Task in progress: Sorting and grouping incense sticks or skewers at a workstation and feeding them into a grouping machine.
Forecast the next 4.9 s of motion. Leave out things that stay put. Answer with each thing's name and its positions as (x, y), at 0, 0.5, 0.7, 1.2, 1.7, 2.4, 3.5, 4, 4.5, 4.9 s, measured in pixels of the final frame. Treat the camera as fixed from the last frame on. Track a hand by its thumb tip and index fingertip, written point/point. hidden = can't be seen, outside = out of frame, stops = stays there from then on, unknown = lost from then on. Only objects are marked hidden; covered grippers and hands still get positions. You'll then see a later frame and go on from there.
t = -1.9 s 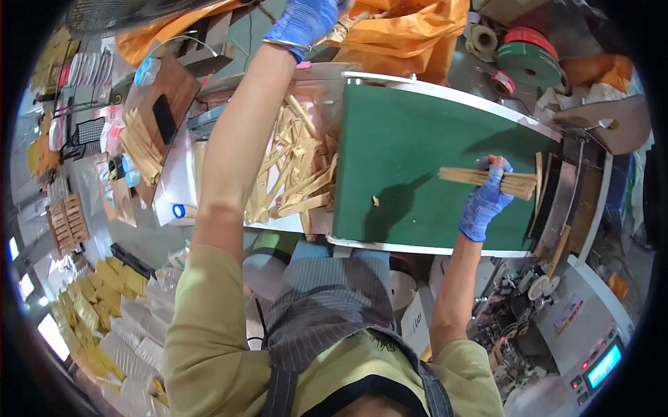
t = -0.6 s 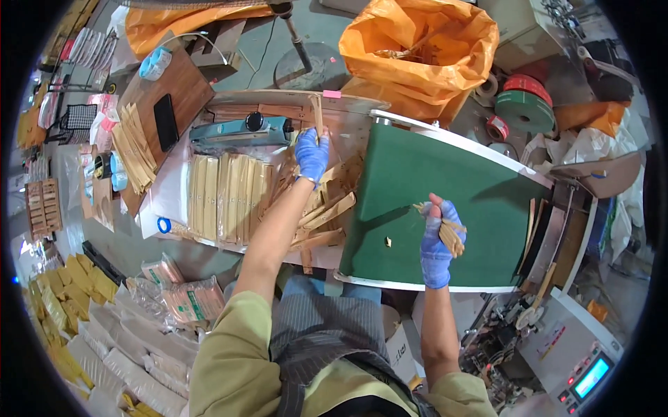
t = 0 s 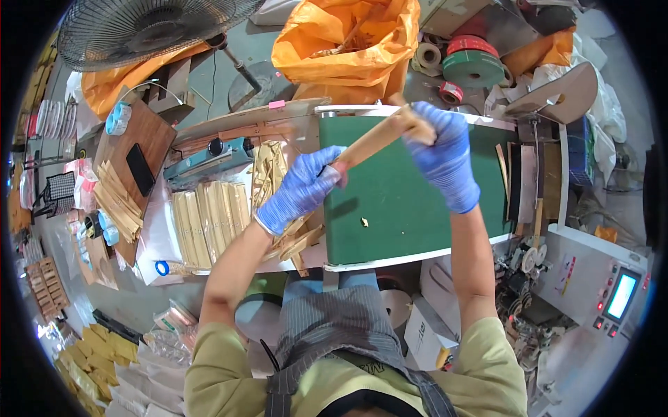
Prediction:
bundle of bare bamboo sticks: (417, 127) (403, 165) (407, 168) (464, 171) (365, 183) (412, 179) (417, 188) (366, 196) (301, 231) (297, 225)
kraft paper stick sleeve: (360, 149) (345, 190) (335, 195) (316, 174) (308, 178) (285, 173) hidden hidden hidden hidden
large bunch of torn paper sleeves: (273, 188) (273, 188) (273, 188) (273, 188) (273, 188) (273, 188) (284, 195) (269, 202) (231, 178) (248, 223)
left hand: (348, 168)/(352, 161) (343, 198)/(353, 181) (342, 203)/(348, 188) (311, 178)/(313, 167) (328, 204)/(339, 193) (314, 189)/(317, 196) (305, 227)/(278, 200) (266, 229)/(260, 219) (246, 199)/(245, 189) (260, 256)/(258, 241)
right hand: (407, 130)/(406, 125) (375, 153)/(377, 152) (376, 156)/(374, 149) (454, 143)/(453, 137) (355, 165)/(348, 166) (444, 129)/(438, 141) (414, 172)/(409, 171) (354, 179)/(351, 179) (282, 231)/(285, 226) (286, 217)/(286, 216)

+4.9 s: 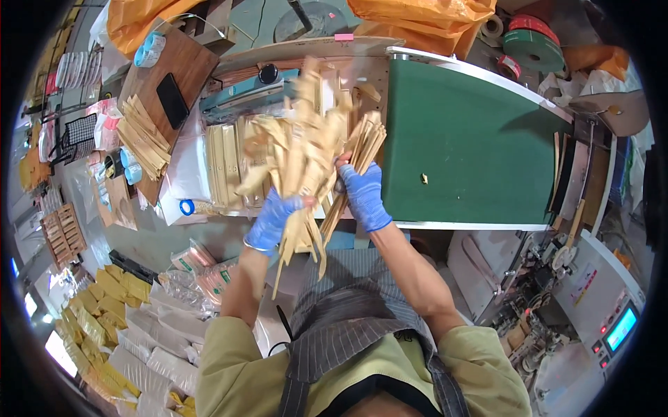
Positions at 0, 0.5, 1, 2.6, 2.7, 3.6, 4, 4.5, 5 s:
bundle of bare bamboo sticks: (354, 170) (389, 144) (385, 122) (404, 88) (391, 82) (492, 152) (433, 169) (314, 113) (348, 91)
large bunch of torn paper sleeves: (297, 162) (296, 186) (308, 192) (308, 170) (308, 169) (326, 195) (278, 158) (235, 193) (256, 193)
left hand: (307, 201)/(305, 183) (298, 218)/(294, 201) (316, 231)/(313, 210) (321, 196)/(316, 178) (321, 198)/(317, 179) (309, 214)/(315, 203) (291, 168)/(288, 169) (265, 200)/(259, 201) (283, 202)/(280, 198)
right hand: (342, 160)/(342, 159) (366, 135)/(362, 117) (365, 114)/(369, 108) (385, 92)/(392, 90) (386, 97)/(392, 90) (498, 125)/(493, 128) (428, 143)/(423, 145) (308, 120)/(313, 123) (347, 88)/(352, 88)

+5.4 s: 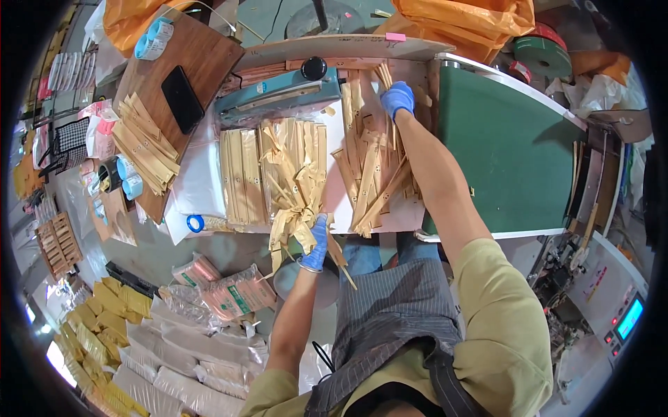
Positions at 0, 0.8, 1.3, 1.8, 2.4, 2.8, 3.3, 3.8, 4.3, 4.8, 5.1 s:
bundle of bare bamboo sticks: (392, 99) (399, 110) (457, 145) (493, 144) (517, 146) (540, 125) (524, 122) (568, 146) (583, 196) (512, 46) (499, 39)
orange woven sack: (461, 23) (461, 23) (461, 23) (461, 23) (461, 23) (461, 23) (461, 23) (461, 23) (461, 23) outside (472, 2)
large bunch of torn paper sleeves: (297, 203) (298, 204) (317, 190) (363, 178) (439, 175) (347, 203) (446, 157) (444, 2) outside (399, 13) (415, 17)
left hand: (325, 212)/(319, 206) (326, 211)/(315, 202) (349, 212)/(340, 194) (403, 213)/(396, 192) (474, 210)/(459, 190) (376, 251)/(397, 232) (487, 195)/(479, 179) (477, 43)/(458, 28) (435, 11)/outside (434, 31)/(428, 15) (451, 32)/(454, 25)
right hand: (385, 92)/(392, 92) (382, 95)/(386, 97) (484, 84)/(479, 95) (522, 92)/(516, 100) (546, 104)/(538, 111) (571, 99)/(568, 104) (546, 90)/(533, 82) (590, 136)/(586, 138) (590, 186)/(587, 186) (506, 40)/(500, 32) (479, 26)/(474, 22)

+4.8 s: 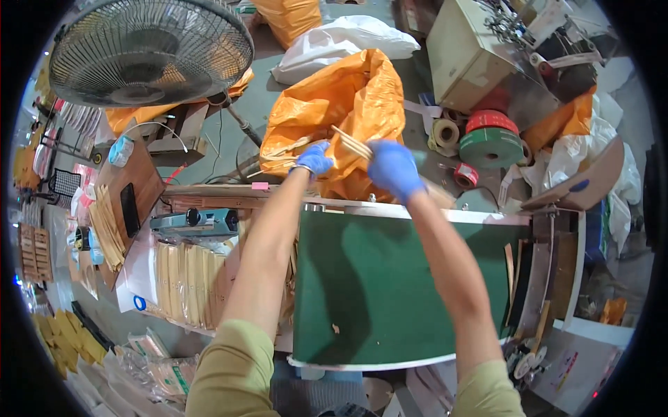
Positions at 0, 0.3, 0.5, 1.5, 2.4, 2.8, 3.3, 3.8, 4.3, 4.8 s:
bundle of bare bamboo sticks: (391, 167) (404, 155) (417, 158) (398, 150) (399, 144) (464, 210) (474, 225) (492, 382) hidden hidden
orange woven sack: (336, 125) (349, 127) (341, 127) (362, 123) (348, 117) (397, 140) (396, 149) (384, 157) stops
large bunch of torn paper sleeves: (303, 146) (313, 150) (326, 132) (327, 145) (316, 131) (379, 143) (393, 151) hidden hidden hidden
left hand: (337, 161)/(335, 144) (350, 159)/(356, 150) (326, 116)/(330, 114) (287, 147)/(282, 148) (284, 144)/(275, 142) (338, 101)/(332, 94) (333, 136)/(322, 121) (435, 375)/(481, 379) unknown
right hand: (381, 163)/(377, 154) (379, 146)/(378, 143) (396, 157)/(391, 153) (370, 154)/(366, 146) (381, 150)/(378, 145) (442, 203)/(440, 200) (460, 219)/(459, 214) (524, 385)/(524, 379) unknown

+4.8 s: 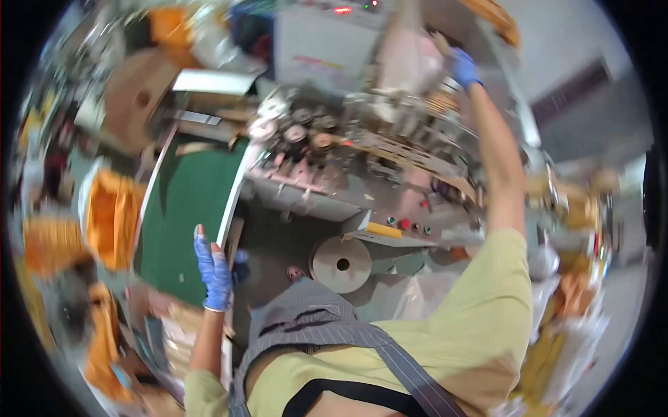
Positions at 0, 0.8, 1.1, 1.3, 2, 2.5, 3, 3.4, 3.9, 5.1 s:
bunch of paper-sleeved sticks: hidden (188, 301) (190, 307) (180, 306) (170, 297) (188, 192) (185, 199) (203, 195) (159, 208) (159, 201)
loose paper sleeve and stick: hidden hidden hidden hidden hidden hidden hidden (152, 295) (138, 264) (173, 215)
left hand: (220, 235)/(209, 216) (220, 309)/(211, 317) (213, 320)/(210, 322) (203, 312)/(197, 318) (194, 302)/(191, 302) (184, 304)/(182, 301) (157, 295)/(154, 295) (159, 298)/(150, 298) (132, 257)/(129, 258) (166, 224)/(177, 218)
right hand: (469, 59)/(467, 56) (213, 319)/(204, 311) (206, 295)/(203, 289) (206, 308)/(206, 306) (185, 309)/(186, 305) (197, 195)/(199, 191) (191, 203)/(192, 184) (212, 182)/(213, 181) (167, 204)/(160, 184) (167, 200)/(171, 201)

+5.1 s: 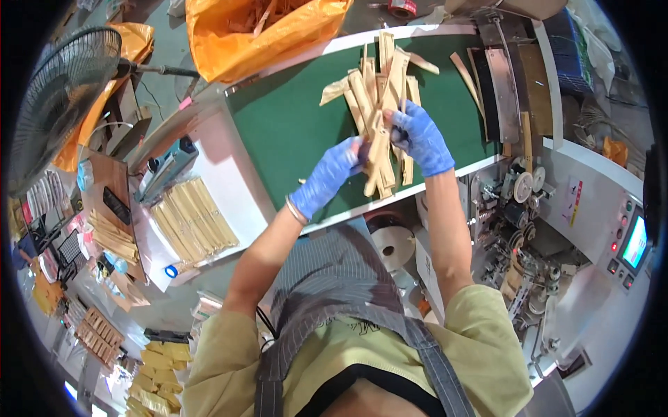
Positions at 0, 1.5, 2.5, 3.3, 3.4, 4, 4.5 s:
few bare bamboo sticks: hidden (460, 143) (409, 143) (443, 178) (453, 171) (466, 112) (382, 112)
handful of torn paper sleeves: hidden (351, 153) (331, 162) (337, 198) (328, 191) (355, 123) (324, 155)
left hand: (357, 144)/(371, 141) (328, 177)/(321, 160) (330, 203)/(328, 189) (313, 212)/(319, 207) (309, 204)/(314, 199) (361, 146)/(355, 136) (341, 188)/(347, 186)
right hand: (390, 112)/(391, 118) (484, 100)/(474, 109) (380, 136)/(386, 141) (406, 186)/(403, 176) (424, 169)/(423, 162) (447, 118)/(443, 109) (403, 113)/(406, 105)

